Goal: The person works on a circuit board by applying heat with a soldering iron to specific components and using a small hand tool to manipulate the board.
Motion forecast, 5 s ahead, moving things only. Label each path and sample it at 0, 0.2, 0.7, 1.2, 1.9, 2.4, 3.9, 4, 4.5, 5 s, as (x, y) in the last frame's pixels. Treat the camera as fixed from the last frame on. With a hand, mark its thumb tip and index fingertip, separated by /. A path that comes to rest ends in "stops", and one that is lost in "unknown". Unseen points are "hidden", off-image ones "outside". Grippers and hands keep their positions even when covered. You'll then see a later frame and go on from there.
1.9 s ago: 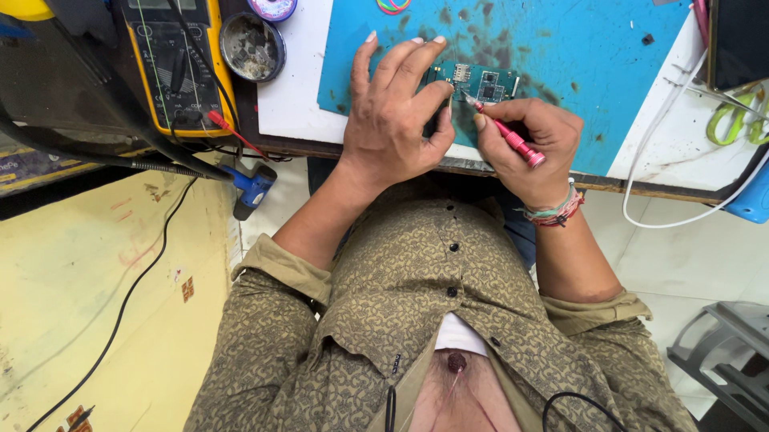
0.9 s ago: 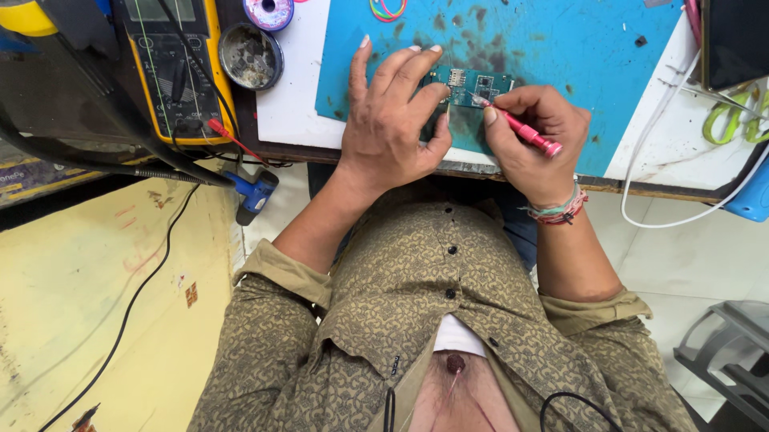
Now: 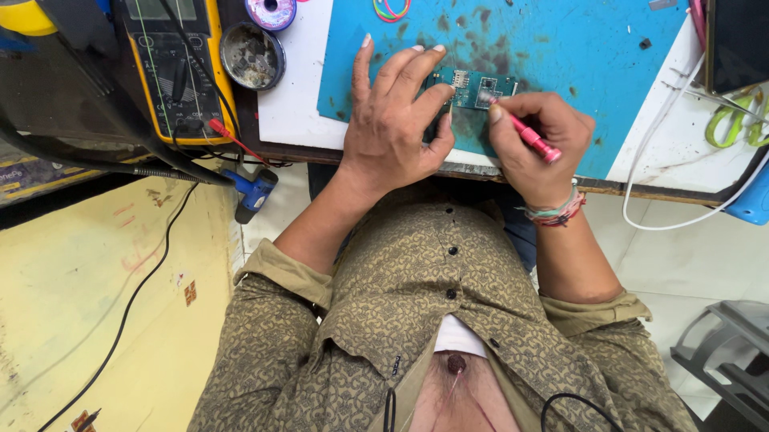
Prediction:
pink-handled precision knife: (524, 131) (522, 108) (537, 121) (527, 125) stops
left hand: (448, 118)/(446, 91) (449, 116)/(449, 88) (466, 120)/(447, 71) (469, 137)/(460, 74) stops
right hand: (496, 103)/(504, 102) (505, 92)/(513, 70) (519, 100)/(524, 83) (496, 102)/(507, 102) stops

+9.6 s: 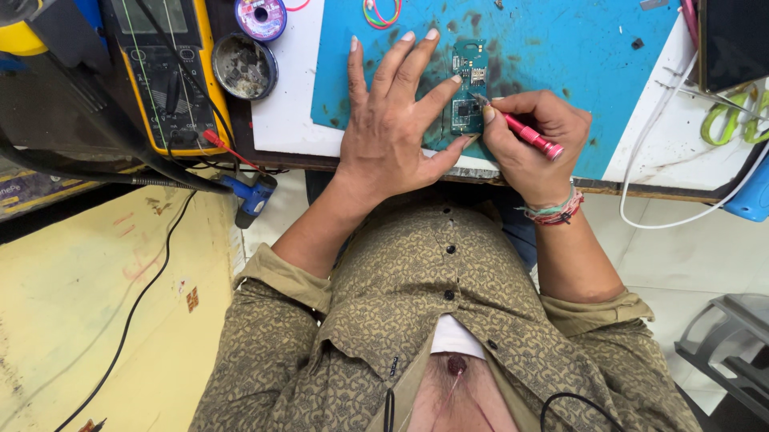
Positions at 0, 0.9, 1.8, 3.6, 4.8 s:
pink-handled precision knife: (520, 127) (516, 127) (516, 128) (599, 6) (599, 6)
left hand: (463, 141)/(453, 82) (463, 141)/(455, 82) (463, 141)/(454, 82) outside (452, 128)/(443, 99)
right hand: (490, 105)/(500, 105) (489, 106)/(496, 103) (488, 107)/(497, 105) (529, 128)/(542, 122) (517, 120)/(531, 115)

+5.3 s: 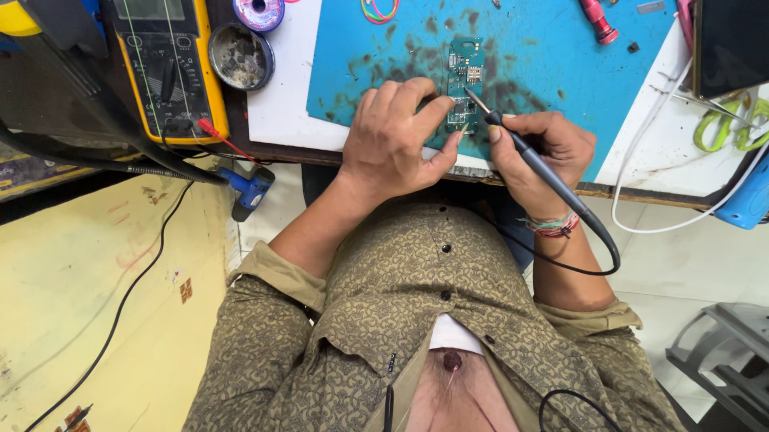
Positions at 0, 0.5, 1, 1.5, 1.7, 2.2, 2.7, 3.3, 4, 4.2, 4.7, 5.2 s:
dark gray corded soldering iron: (541, 168) (541, 167) (543, 167) (542, 166) (542, 166) (541, 168) (540, 168) (540, 168) (538, 172) (536, 172) (551, 183) (567, 183)
left hand: (456, 136)/(449, 100) (455, 134)/(449, 100) (456, 134)/(448, 100) (456, 134)/(448, 100) (455, 134)/(449, 100) (456, 134)/(449, 100) (456, 134)/(449, 100) (455, 134)/(449, 100) (455, 134)/(449, 100) (455, 135)/(449, 101) (455, 135)/(448, 101) (467, 139)/(440, 86)
right hand: (498, 125)/(511, 123) (499, 125)/(510, 121) (499, 125)/(510, 121) (499, 124)/(511, 120) (499, 124)/(511, 120) (498, 125)/(509, 119) (497, 125)/(508, 121) (497, 126)/(508, 122) (494, 129)/(505, 123) (492, 132)/(504, 124) (519, 134)/(524, 131) (540, 130)/(549, 122)

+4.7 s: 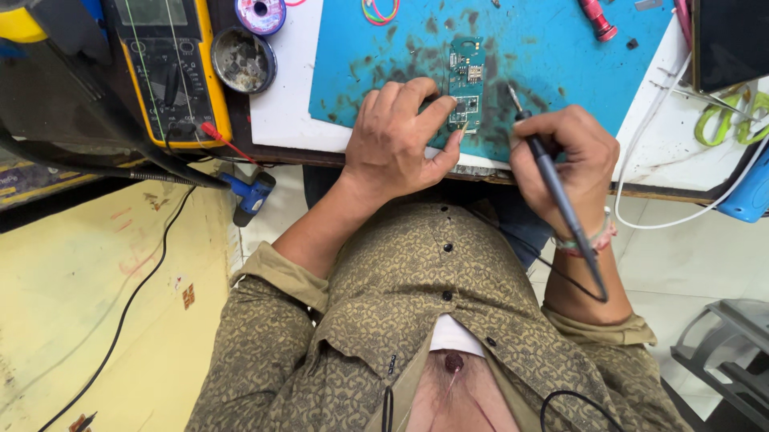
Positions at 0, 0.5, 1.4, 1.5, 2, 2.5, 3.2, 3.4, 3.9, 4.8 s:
dark gray corded soldering iron: (553, 181) (569, 180) (540, 176) stops
left hand: (456, 134)/(449, 100) (468, 138)/(441, 85) (456, 138)/(443, 93) stops
right hand: (520, 133)/(525, 130) (541, 128)/(550, 120) (499, 131)/(513, 127) stops

